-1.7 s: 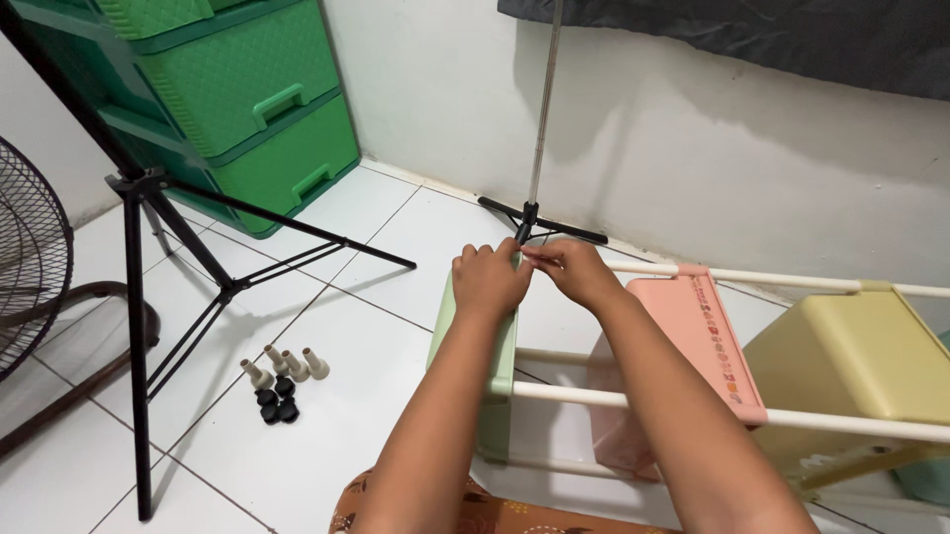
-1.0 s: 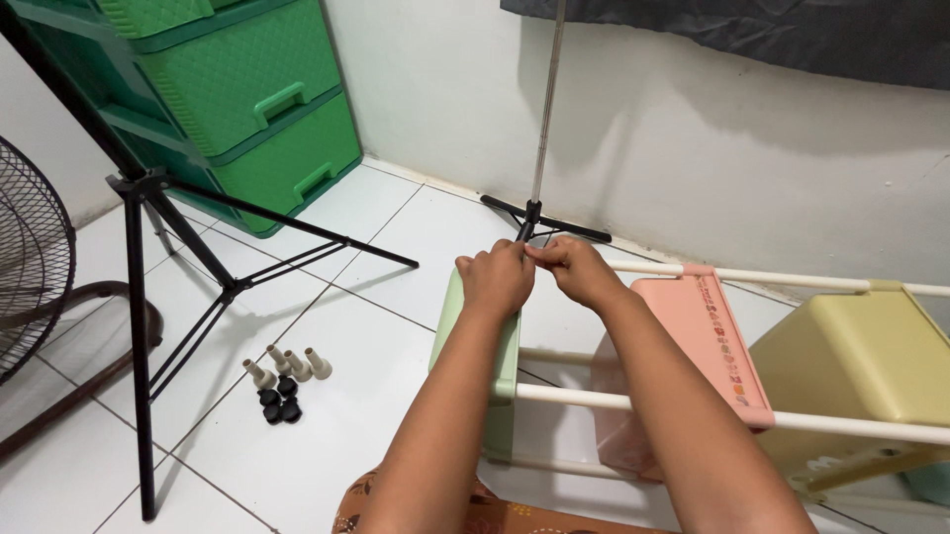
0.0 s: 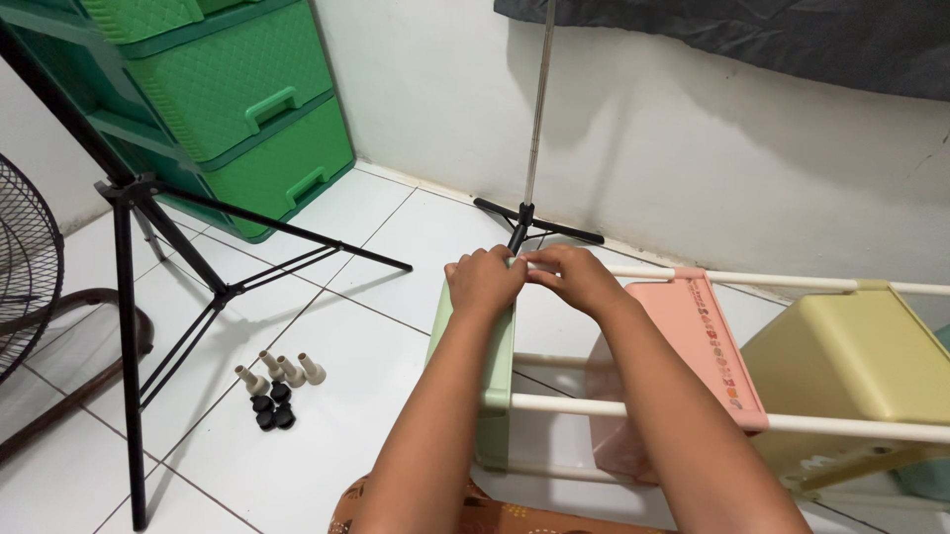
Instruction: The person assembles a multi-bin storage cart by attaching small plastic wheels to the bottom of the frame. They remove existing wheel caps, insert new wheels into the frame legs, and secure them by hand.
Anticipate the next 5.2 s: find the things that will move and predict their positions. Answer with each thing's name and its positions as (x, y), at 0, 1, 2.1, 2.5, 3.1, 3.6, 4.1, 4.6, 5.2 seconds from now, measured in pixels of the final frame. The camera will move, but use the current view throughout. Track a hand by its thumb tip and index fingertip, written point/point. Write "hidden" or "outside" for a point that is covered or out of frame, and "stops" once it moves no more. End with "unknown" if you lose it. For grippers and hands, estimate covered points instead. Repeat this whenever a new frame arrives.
right hand: (525, 277)/(524, 257) (521, 278)/(547, 276) (527, 276)/(536, 270) stops

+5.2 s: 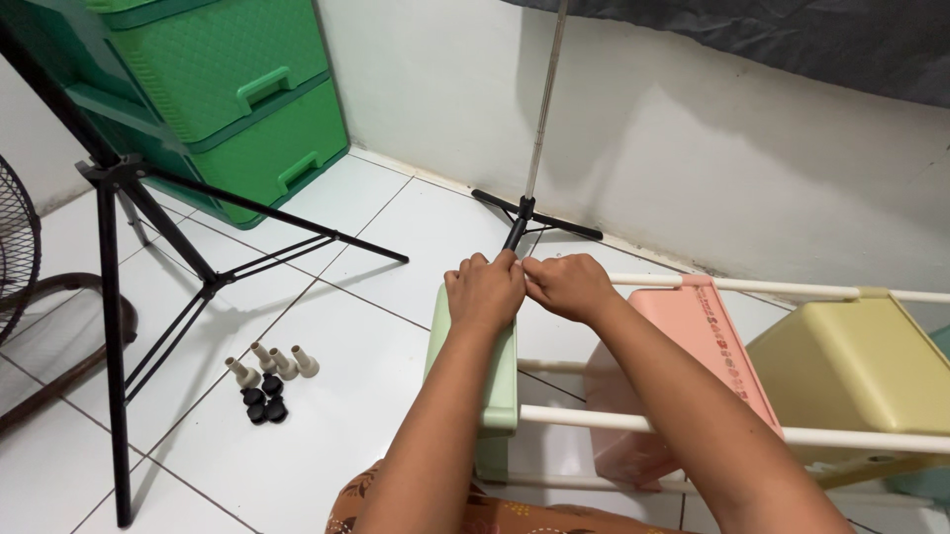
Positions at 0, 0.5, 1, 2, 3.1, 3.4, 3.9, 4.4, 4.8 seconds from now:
pastel multi-bin storage cart: (721, 390) (721, 389) (734, 407) (737, 416) (731, 411) (733, 400) stops
left hand: (514, 263)/(511, 266) (515, 254)/(500, 254) (519, 326)/(509, 311) (522, 342)/(513, 323) (527, 345)/(511, 319) (524, 335)/(513, 310) (529, 322)/(516, 303) (530, 324)/(522, 315) (518, 329)/(512, 310)
right hand: (524, 279)/(536, 275) (528, 296)/(530, 261) (527, 427)/(534, 394) (519, 425)/(534, 407) (563, 408)/(576, 385) (667, 366)/(668, 357) (680, 368)/(669, 355) (683, 377)/(674, 368) (686, 376)/(676, 368)

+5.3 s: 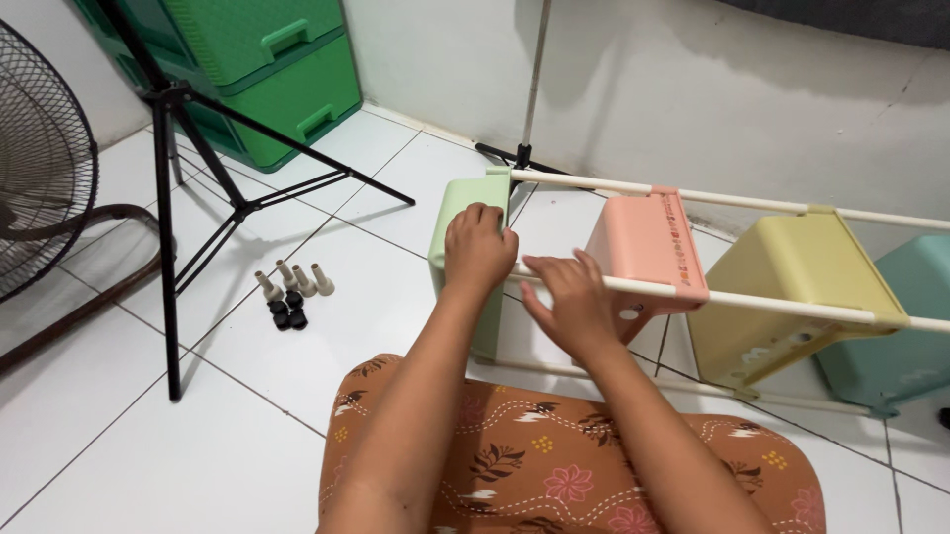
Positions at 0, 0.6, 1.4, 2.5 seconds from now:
pastel multi-bin storage cart: (675, 280) (677, 280) (673, 275) (669, 249)
left hand: (504, 232)/(497, 213) (502, 230)/(497, 213) (507, 204)/(494, 186) (498, 180)/(509, 144)
right hand: (528, 287)/(532, 266) (508, 278)/(515, 266) (615, 218)/(637, 190) (609, 196)/(627, 172)

